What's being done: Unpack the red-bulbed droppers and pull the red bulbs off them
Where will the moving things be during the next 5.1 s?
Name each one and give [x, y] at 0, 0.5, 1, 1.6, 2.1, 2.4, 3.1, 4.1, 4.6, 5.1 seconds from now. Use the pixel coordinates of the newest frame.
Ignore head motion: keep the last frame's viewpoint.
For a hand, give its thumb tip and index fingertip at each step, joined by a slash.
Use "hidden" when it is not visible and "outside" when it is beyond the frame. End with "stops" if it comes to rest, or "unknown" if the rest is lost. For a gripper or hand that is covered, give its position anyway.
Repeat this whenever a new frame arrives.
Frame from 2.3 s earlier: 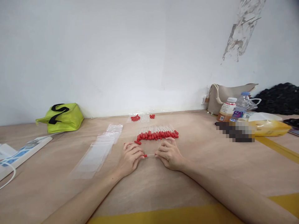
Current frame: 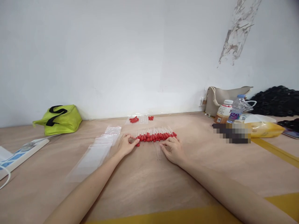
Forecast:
red rubber bulb: [136, 139] [135, 144] [144, 155] [144, 159] [143, 161] [124, 147] [124, 147] [125, 148] hidden hidden
clear glass dropper tube: hidden [144, 137] [155, 153] [154, 158] [153, 160] [160, 145] [156, 149] hidden hidden hidden
red rubber bulb: hidden hidden hidden hidden hidden hidden hidden hidden [145, 135] [145, 148]
left hand: [138, 139]/[135, 140] [132, 147]/[133, 145] [140, 157]/[142, 154] [144, 159]/[142, 161] [142, 161]/[142, 164] [126, 149]/[128, 147] [127, 148]/[124, 145] [131, 147]/[130, 142] [150, 134]/[146, 136] [140, 150]/[141, 150]
right hand: [162, 144]/[162, 146] [160, 149]/[159, 136] [156, 154]/[152, 150] [156, 157]/[154, 158] [158, 158]/[157, 160] [164, 147]/[161, 147] [157, 148]/[156, 148] [164, 146]/[164, 148] [163, 147]/[161, 148] [165, 142]/[163, 142]

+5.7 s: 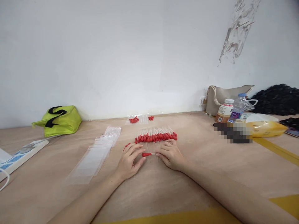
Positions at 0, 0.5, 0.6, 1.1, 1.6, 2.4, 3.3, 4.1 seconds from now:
red rubber bulb: [147, 154] [147, 161] [147, 161] [145, 164] [117, 144] [120, 147] hidden [122, 147]
clear glass dropper tube: [157, 154] [157, 160] [157, 160] [155, 162] [160, 145] [153, 149] hidden hidden
red rubber bulb: hidden hidden hidden hidden hidden hidden [141, 139] [145, 154]
left hand: [144, 158]/[146, 152] [148, 162]/[145, 164] [147, 163]/[145, 165] [143, 163]/[144, 167] [118, 146]/[119, 144] [123, 146]/[121, 146] [143, 138]/[142, 140] [140, 157]/[144, 154]
right hand: [158, 154]/[155, 153] [158, 160]/[156, 160] [158, 160]/[157, 160] [160, 159]/[159, 161] [163, 147]/[160, 147] [148, 158]/[154, 153] [164, 144]/[166, 150] [156, 154]/[154, 152]

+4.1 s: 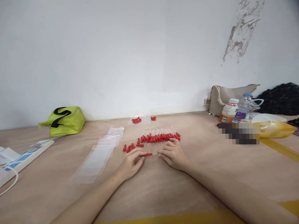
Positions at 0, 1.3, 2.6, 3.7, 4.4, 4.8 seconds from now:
red rubber bulb: [148, 154] [124, 142] hidden hidden hidden hidden
clear glass dropper tube: [158, 154] [160, 146] hidden hidden hidden hidden
red rubber bulb: hidden hidden [140, 140] [149, 157] [148, 160] [121, 141]
clear glass dropper tube: hidden hidden hidden [159, 157] [158, 159] [162, 147]
left hand: [143, 158]/[148, 154] [126, 143]/[124, 141] [138, 137]/[134, 141] [148, 159]/[151, 156] [142, 159]/[147, 163] [120, 142]/[123, 141]
right hand: [160, 155]/[157, 153] [161, 147]/[158, 148] [167, 145]/[169, 150] [160, 157]/[158, 156] [162, 159]/[162, 161] [168, 148]/[164, 147]

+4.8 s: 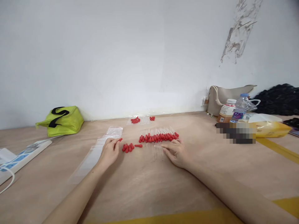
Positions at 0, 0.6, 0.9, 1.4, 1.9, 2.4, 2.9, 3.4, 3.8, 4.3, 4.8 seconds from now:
red rubber bulb: [120, 141] [120, 146] [120, 146] [120, 146] [120, 147] [120, 147] [120, 147] [120, 147] [120, 147] hidden hidden
clear glass dropper tube: [160, 147] [151, 150] [151, 153] hidden hidden hidden hidden hidden hidden hidden hidden
red rubber bulb: hidden hidden hidden hidden [141, 138] [144, 152] [149, 153] [148, 158] [146, 158] [120, 141] [119, 145]
clear glass dropper tube: hidden hidden hidden hidden hidden [156, 149] [159, 153] [158, 157] [157, 158] [167, 145] [164, 151]
left hand: [118, 142]/[122, 141] [122, 146]/[123, 146] [122, 146]/[123, 145] [131, 143]/[129, 144] [141, 135]/[138, 138] [142, 154]/[142, 153] [147, 156]/[147, 152] [147, 158]/[147, 160] [143, 157]/[145, 159] [119, 143]/[121, 140] [123, 145]/[122, 144]
right hand: [166, 148]/[162, 147] [152, 150]/[152, 150] [147, 160]/[151, 153] [166, 143]/[169, 148] [166, 145]/[171, 152] [161, 155]/[160, 142] [158, 154]/[157, 153] [159, 157]/[158, 158] [162, 156]/[162, 158] [172, 146]/[169, 146] [166, 150]/[165, 149]

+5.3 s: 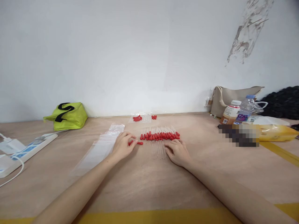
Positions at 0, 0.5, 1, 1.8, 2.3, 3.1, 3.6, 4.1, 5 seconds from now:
red rubber bulb: hidden [144, 135] [144, 147] [150, 153] [152, 156] [124, 135] [120, 141] stops
clear glass dropper tube: hidden hidden [157, 142] [161, 153] [160, 155] [168, 143] [165, 149] hidden hidden
left hand: [136, 140]/[135, 139] [147, 133]/[144, 137] [141, 150]/[141, 150] [150, 157]/[152, 147] [150, 156]/[153, 155] [123, 138]/[126, 134] [126, 140]/[125, 137] [126, 139]/[126, 139] [151, 132]/[146, 134]
right hand: [167, 147]/[164, 146] [169, 145]/[166, 147] [170, 141]/[167, 139] [161, 154]/[159, 152] [162, 155]/[160, 156] [171, 144]/[169, 143] [166, 147]/[167, 147] [180, 149]/[178, 147] [167, 144]/[167, 142]

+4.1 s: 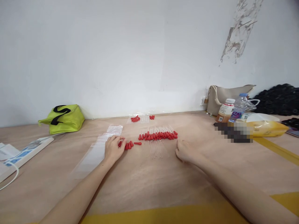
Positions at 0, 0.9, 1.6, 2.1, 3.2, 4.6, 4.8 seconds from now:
red rubber bulb: hidden [145, 134] [144, 149] [143, 149] [148, 159] [117, 140] [117, 142]
clear glass dropper tube: hidden hidden [156, 144] [156, 145] [157, 157] [162, 147] [162, 150]
left hand: [125, 140]/[124, 140] [149, 132]/[145, 135] [141, 152]/[141, 154] [141, 151]/[141, 154] [148, 160]/[148, 163] [121, 139]/[121, 139] [126, 139]/[126, 138]
right hand: [178, 148]/[176, 146] [166, 144]/[165, 142] [168, 136]/[165, 139] [168, 136]/[165, 138] [160, 157]/[159, 159] [163, 144]/[160, 145] [165, 145]/[161, 143]

